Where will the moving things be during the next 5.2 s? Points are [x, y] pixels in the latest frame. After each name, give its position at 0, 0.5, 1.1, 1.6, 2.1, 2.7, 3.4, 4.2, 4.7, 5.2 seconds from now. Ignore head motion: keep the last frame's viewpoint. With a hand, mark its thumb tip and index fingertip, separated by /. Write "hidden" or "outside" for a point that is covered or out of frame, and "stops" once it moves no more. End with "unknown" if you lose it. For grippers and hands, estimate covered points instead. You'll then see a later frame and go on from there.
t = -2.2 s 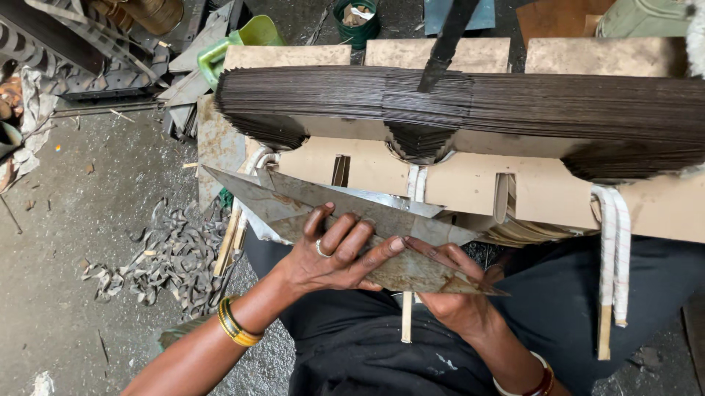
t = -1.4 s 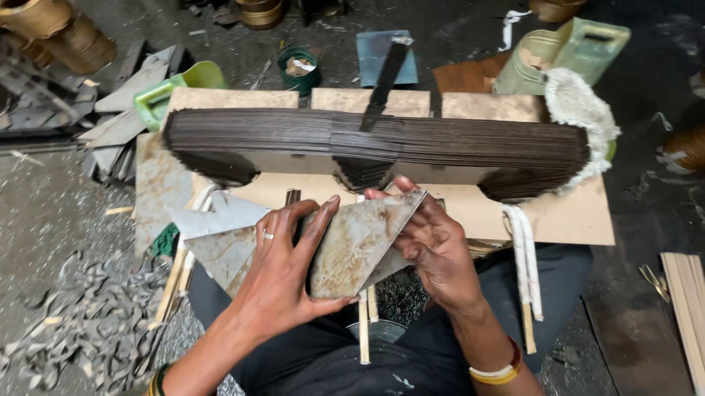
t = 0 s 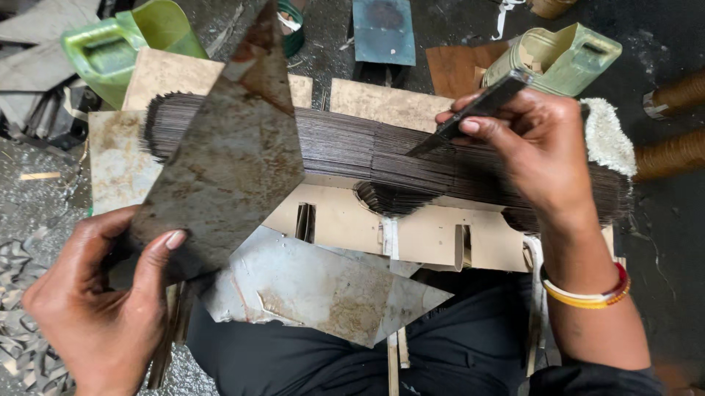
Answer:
black-handled knife: [474, 110] [545, 175] [489, 180] [496, 197] [478, 238] [482, 239] outside outside outside [686, 274]
rust-mottled pointed steel sheet: [226, 165] [128, 245] [125, 294] [130, 274] [386, 65] [565, 192] [541, 214] hidden hidden hidden
left hand: [171, 236]/[139, 224] [140, 268]/[119, 266] [144, 274]/[127, 273] [158, 241]/[137, 237] [325, 117]/[312, 91] [470, 194]/[500, 171] [454, 209]/[494, 197] [519, 214]/[537, 204] [532, 211]/[548, 200] [534, 214]/[548, 204]
right hand: [466, 119]/[458, 102] [575, 178]/[566, 166] [491, 176]/[495, 174] [487, 187]/[487, 187] [483, 232]/[479, 226] [475, 224]/[473, 220] outside outside outside/[701, 221] [690, 254]/[681, 255]

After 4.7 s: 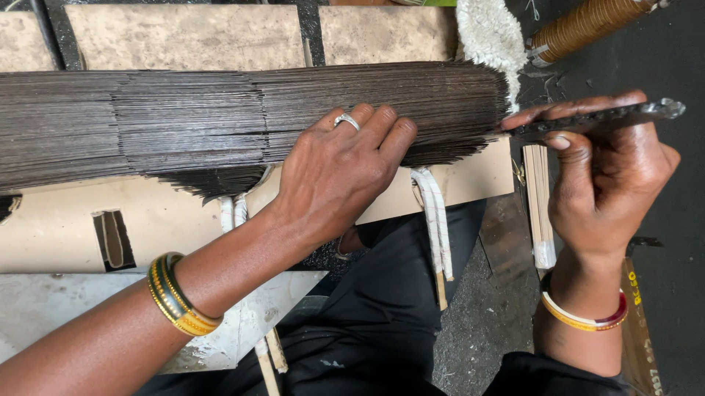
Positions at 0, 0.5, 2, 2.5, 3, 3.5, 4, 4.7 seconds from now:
black-handled knife: [589, 119] [551, 186] [520, 198] [521, 202] [661, 147] [495, 70] [447, 93] [447, 93]
left hand: [384, 144]/[396, 126] [388, 147]/[399, 131] [401, 154]/[411, 148] [401, 157]/[411, 149] [405, 158]/[424, 145] [344, 161]/[347, 141] [335, 153]/[333, 141] [320, 162]/[316, 145]
right hand: [573, 112]/[556, 121] [551, 163]/[542, 166] [511, 175]/[501, 180] [510, 176]/[501, 180] [669, 137]/[645, 138] [480, 69]/[500, 28] [455, 123]/[454, 121] [453, 129]/[446, 128]

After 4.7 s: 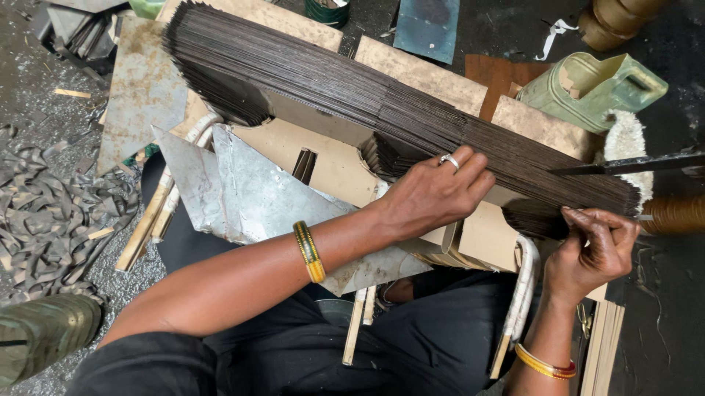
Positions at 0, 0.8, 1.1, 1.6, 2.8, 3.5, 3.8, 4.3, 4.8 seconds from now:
pointed steel sheet with a rust patch: [292, 209] [292, 209] [292, 209] [292, 209] [311, 241] [302, 233] [276, 256] [531, 274] [611, 221]
left hand: [467, 188]/[473, 175] [428, 169]/[423, 166] [431, 167]/[423, 156] [329, 221]/[364, 163] [285, 274]/[329, 200] [290, 279]/[328, 223] [289, 265]/[331, 263] [481, 376]/[554, 206] [431, 222]/[473, 181]
right hand: [568, 223]/[566, 216] [571, 226]/[565, 221] [572, 231]/[564, 223] [501, 250]/[502, 241] [364, 288]/[388, 247] [361, 290]/[386, 238] [359, 287]/[378, 238] [514, 262]/[521, 239] [699, 266]/outside

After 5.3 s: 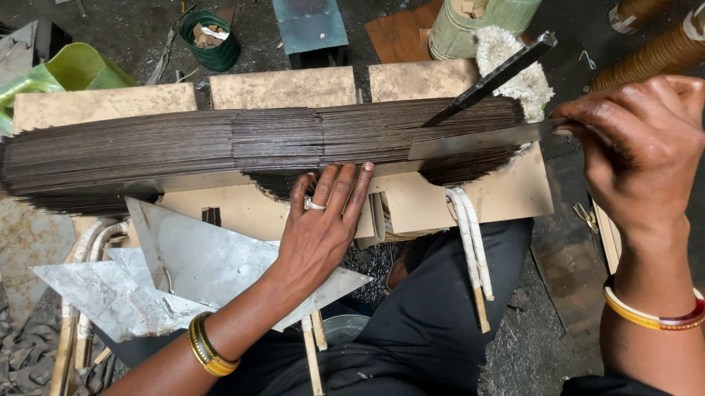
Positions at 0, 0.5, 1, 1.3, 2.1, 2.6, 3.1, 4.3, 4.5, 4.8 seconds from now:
pointed steel sheet with a rust patch: [485, 141] [437, 146] [398, 151] hidden hidden hidden hidden hidden hidden hidden
plain grey pointed steel sheet: [226, 262] [226, 262] [226, 262] [226, 262] [226, 262] [242, 280] [254, 276] [273, 277] [284, 239] [369, 224]
rust-speckled pointed steel sheet: hidden hidden hidden hidden hidden hidden hidden [275, 272] [272, 233] [278, 225]
left hand: [340, 212]/[365, 164] [316, 196]/[323, 147] [310, 175]/[327, 148] [321, 179]/[328, 161] [329, 193]/[340, 169] [231, 344]/[259, 225] [258, 337]/[259, 229] [264, 334]/[276, 228] [254, 259]/[273, 199] [284, 279]/[269, 194]
right hand: [577, 137]/[577, 128] [521, 129]/[499, 123] [465, 154]/[439, 134] [449, 149]/[449, 146] [448, 165]/[435, 157] [354, 305]/[326, 262] [373, 276]/[334, 267] [386, 245]/[353, 238] [408, 226]/[382, 215] [410, 222]/[398, 215]

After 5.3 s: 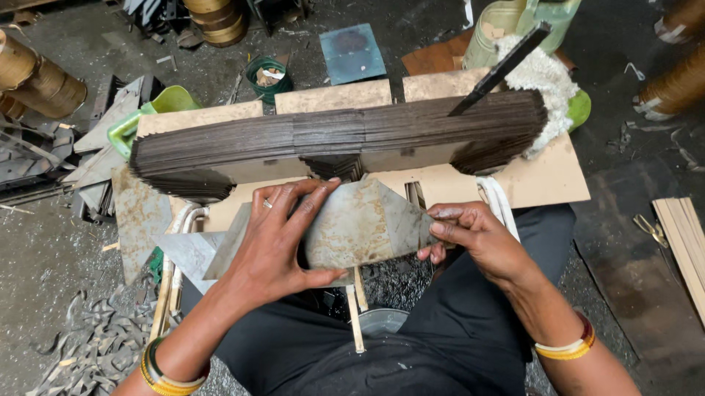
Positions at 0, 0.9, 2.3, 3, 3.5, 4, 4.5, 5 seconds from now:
black-handled knife: [501, 68] [501, 68] [501, 68] [501, 68] [501, 68] [497, 113] [398, 115] [378, 109]
plain grey pointed steel sheet: [408, 225] [282, 175] [397, 119] [255, 308] [214, 177] [207, 149] [219, 161] [203, 158]
rust-speckled pointed steel sheet: [336, 225] [351, 215] [279, 249] [268, 246] stops
left hand: [341, 276]/[334, 179] [299, 248]/[239, 188] [209, 278]/[213, 227] [256, 298]/[251, 235] [208, 193]/[197, 184] [200, 158]/[180, 152] [205, 178]/[188, 167] [203, 173]/[184, 162]
right hand: [431, 227]/[419, 227] [452, 232]/[445, 215] [480, 192]/[480, 187] [336, 320]/[331, 309] [536, 80]/[537, 70] [521, 113]/[529, 98] [405, 130]/[409, 124] [389, 121]/[393, 114]

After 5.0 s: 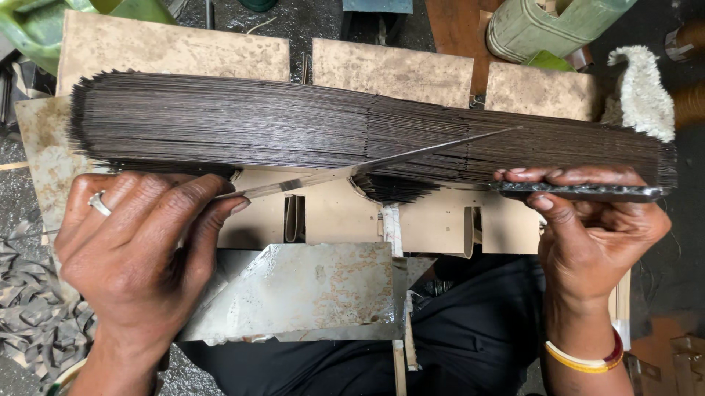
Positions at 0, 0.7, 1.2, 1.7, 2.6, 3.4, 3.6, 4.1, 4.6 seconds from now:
black-handled knife: [573, 190] [521, 187] [476, 234] [478, 248] [683, 231] [414, 112] stops
plain grey pointed steel sheet: [259, 191] [255, 190] [253, 191] [278, 192] [261, 170] [257, 159] [264, 157] [248, 153] [247, 163]
left hand: [241, 197]/[213, 181] [232, 197]/[206, 189] [236, 196]/[212, 183] [242, 201]/[247, 184] [282, 175]/[289, 151] [156, 145]/[149, 128] [33, 138]/[33, 144] [117, 158]/[100, 157] [116, 167]/[96, 164]
right hand: [543, 185]/[556, 178] [490, 193]/[501, 187] [469, 234]/[469, 234] [461, 249]/[460, 247] [641, 212]/[641, 205] [320, 157]/[309, 137] [327, 160]/[315, 142] [313, 173]/[298, 153] [303, 175]/[292, 163]

